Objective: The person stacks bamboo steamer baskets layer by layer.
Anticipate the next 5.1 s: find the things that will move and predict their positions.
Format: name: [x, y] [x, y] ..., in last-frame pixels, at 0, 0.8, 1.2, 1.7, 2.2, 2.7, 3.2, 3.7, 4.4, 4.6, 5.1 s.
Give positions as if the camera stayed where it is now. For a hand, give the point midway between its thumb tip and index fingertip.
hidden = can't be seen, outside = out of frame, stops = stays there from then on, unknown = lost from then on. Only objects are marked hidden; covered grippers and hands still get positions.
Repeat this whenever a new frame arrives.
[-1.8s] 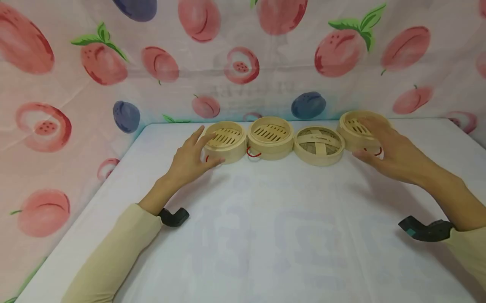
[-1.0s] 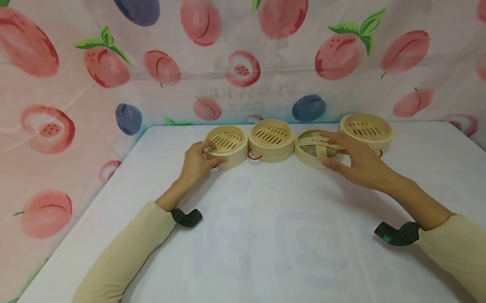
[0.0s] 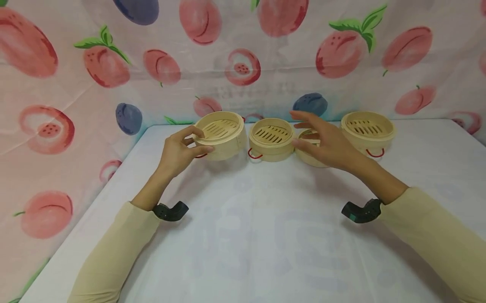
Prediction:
bamboo steamer basket with red handles: [221, 135] [241, 141] [250, 148] [263, 157] [276, 168] [285, 178] [287, 185] stops
left hand: [210, 143] [223, 151] [230, 158] [241, 165] [252, 172] [261, 180] [264, 186] [265, 189] [264, 189] [264, 189] [255, 168]
right hand: [292, 129] [276, 131] [276, 141] [290, 154] [304, 167] [312, 181] [314, 189] [314, 192] [314, 192] [315, 189] [317, 187]

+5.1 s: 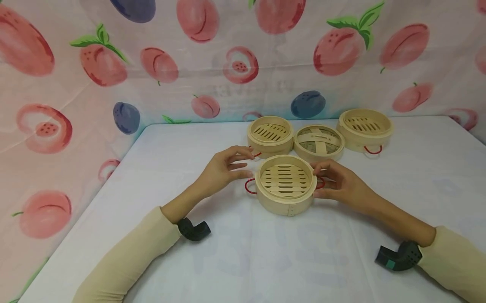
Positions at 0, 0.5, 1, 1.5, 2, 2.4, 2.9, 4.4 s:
left hand: [254, 166] [249, 142] [255, 139] [258, 140] [256, 141] [250, 137] [247, 133] [255, 156]

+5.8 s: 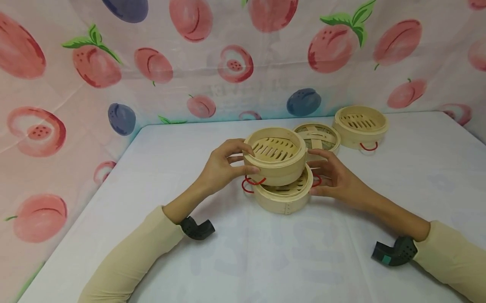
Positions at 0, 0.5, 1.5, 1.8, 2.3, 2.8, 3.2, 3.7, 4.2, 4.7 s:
bamboo steamer basket with red handles: [276, 156] [279, 159] [281, 165] stops

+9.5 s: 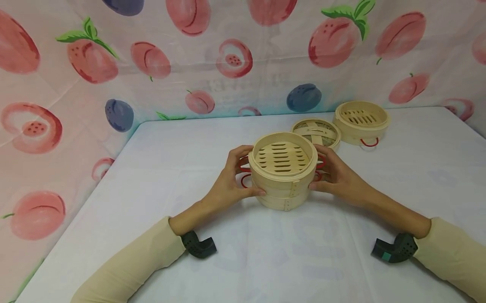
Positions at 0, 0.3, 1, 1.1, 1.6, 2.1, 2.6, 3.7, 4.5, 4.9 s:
right hand: [311, 165] [310, 167] [312, 170] [312, 170] [311, 170] [312, 170] [312, 169] [311, 170] [352, 134] [371, 129]

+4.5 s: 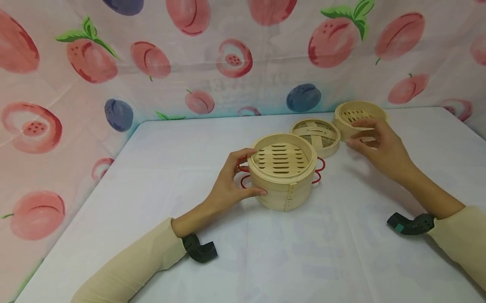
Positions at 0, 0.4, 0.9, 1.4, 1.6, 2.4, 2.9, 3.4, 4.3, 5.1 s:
bamboo steamer basket with red handles: [361, 122] [361, 123] [360, 124] [363, 125] [364, 125] [366, 127] [369, 121] [358, 110] [325, 107] [310, 123]
right hand: [352, 133] [371, 129] [368, 132] [372, 133] [374, 133] [378, 133] [383, 129] [378, 119] [352, 114] [338, 127]

